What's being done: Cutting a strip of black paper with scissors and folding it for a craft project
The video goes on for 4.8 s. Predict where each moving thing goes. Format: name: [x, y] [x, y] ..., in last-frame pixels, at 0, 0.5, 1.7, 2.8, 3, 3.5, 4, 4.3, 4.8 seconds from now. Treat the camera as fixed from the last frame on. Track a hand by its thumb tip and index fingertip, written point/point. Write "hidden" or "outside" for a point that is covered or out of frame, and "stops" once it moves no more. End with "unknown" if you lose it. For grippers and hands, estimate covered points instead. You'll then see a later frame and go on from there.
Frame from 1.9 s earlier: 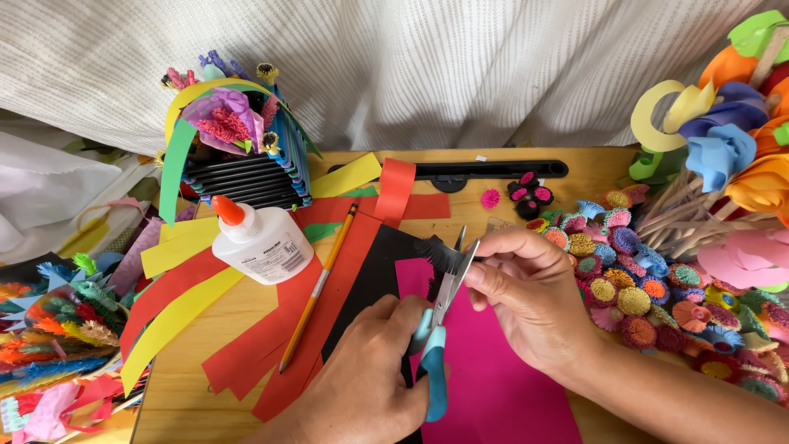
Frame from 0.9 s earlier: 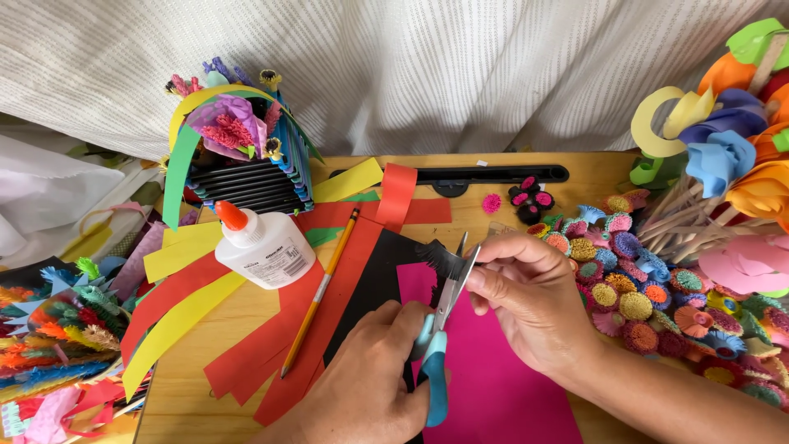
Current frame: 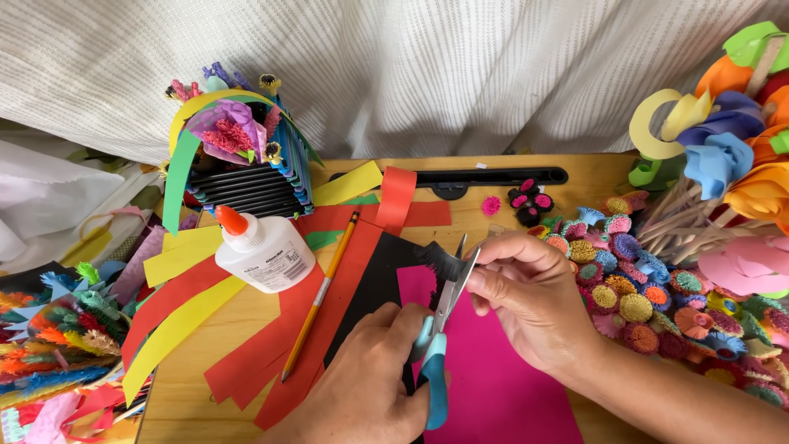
left hand: [425, 383]/[423, 351] [426, 382]/[428, 346] [423, 381]/[423, 343] [425, 386]/[428, 349] [415, 379]/[427, 330] [414, 379]/[426, 330] [418, 382]/[418, 347] [416, 383]/[418, 348] [402, 375]/[402, 354]
right hand: [473, 280]/[479, 263] [474, 278]/[480, 262] [474, 276]/[480, 259] [473, 278]/[479, 262] [473, 275]/[479, 258] [474, 278]/[480, 259] [474, 277]/[478, 263] [472, 279]/[477, 264] [476, 278]/[485, 213]

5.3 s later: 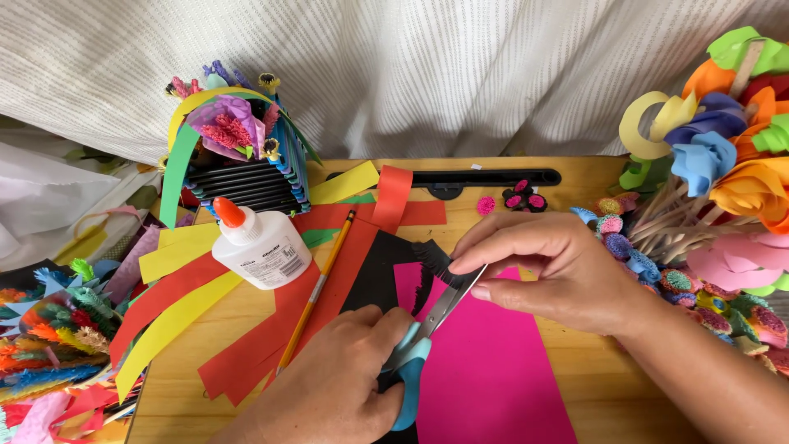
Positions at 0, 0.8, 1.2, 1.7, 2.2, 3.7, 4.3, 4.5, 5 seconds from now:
left hand: [392, 385]/[401, 357] [396, 385]/[394, 356] stops

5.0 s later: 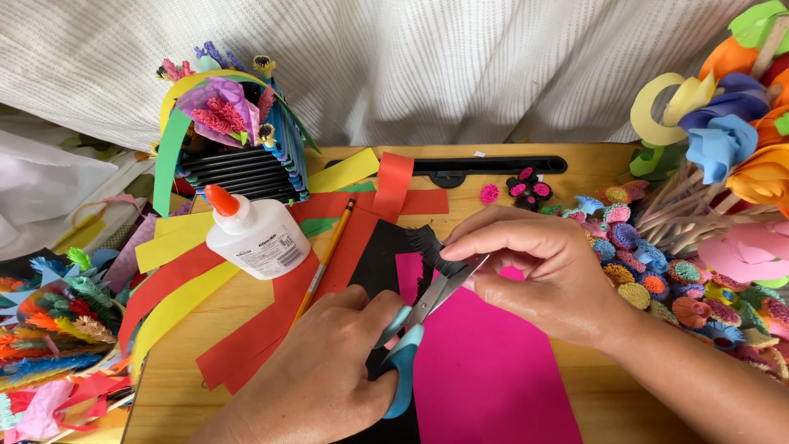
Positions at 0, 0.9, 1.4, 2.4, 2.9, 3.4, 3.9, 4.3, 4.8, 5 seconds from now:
right hand: [470, 275]/[449, 257] [471, 274]/[447, 256] [480, 275]/[457, 251] [470, 276]/[448, 257] [470, 275]/[448, 254] [471, 276]/[447, 255] [487, 247]/[461, 240] [491, 248]/[458, 250] stops

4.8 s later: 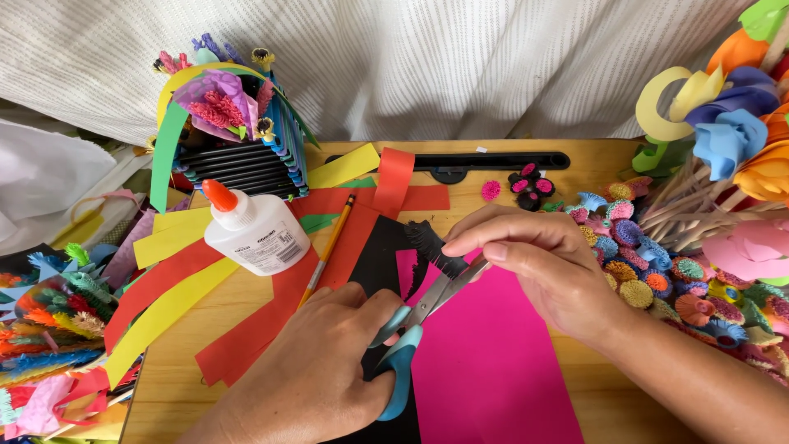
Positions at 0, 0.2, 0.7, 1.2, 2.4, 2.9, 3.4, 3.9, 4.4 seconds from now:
fringed black paper strip: [427, 241] [426, 241] [426, 240] [427, 240] [427, 237] [427, 238] [445, 223] stops
left hand: [381, 374]/[389, 345] [380, 373]/[390, 344] [374, 373]/[389, 344] [376, 371]/[388, 345] [377, 369]/[389, 344] [377, 372]/[389, 341] [378, 372]/[377, 330] [370, 367]/[373, 322] [371, 362]/[364, 331]
right hand: [487, 249]/[453, 251] [488, 248]/[454, 251] [486, 249]/[454, 250] [472, 257]/[453, 251] [471, 256]/[452, 249] [473, 255]/[453, 250] [482, 248]/[468, 234] [488, 252]/[449, 230] [482, 256]/[450, 236]

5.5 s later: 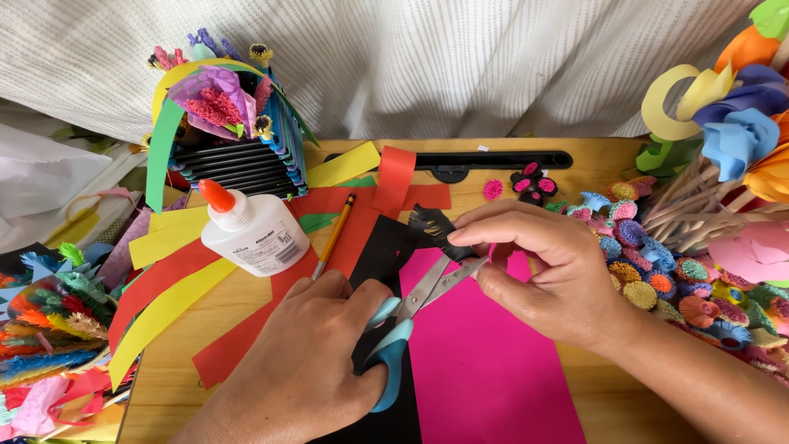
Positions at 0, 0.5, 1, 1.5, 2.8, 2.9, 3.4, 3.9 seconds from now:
blue-handled scissors: [406, 310] [407, 309] [408, 309] [408, 310] [411, 333] [413, 336] stops
fringed black paper strip: [430, 226] [420, 222] [425, 217] [422, 221] [445, 213] [444, 214] [436, 222] [432, 235]
left hand: [374, 367]/[372, 331] [375, 368]/[375, 332] [374, 366]/[374, 328] [375, 366]/[377, 328] [362, 374]/[388, 302] [361, 383]/[386, 311] [367, 384]/[390, 315] [372, 373]/[391, 318]
right hand: [479, 263]/[454, 242] [480, 270]/[437, 238] [473, 270]/[442, 233] [470, 255]/[445, 237] [487, 231]/[470, 213] [488, 231]/[468, 212] [488, 234]/[463, 219] [458, 255]/[464, 252]

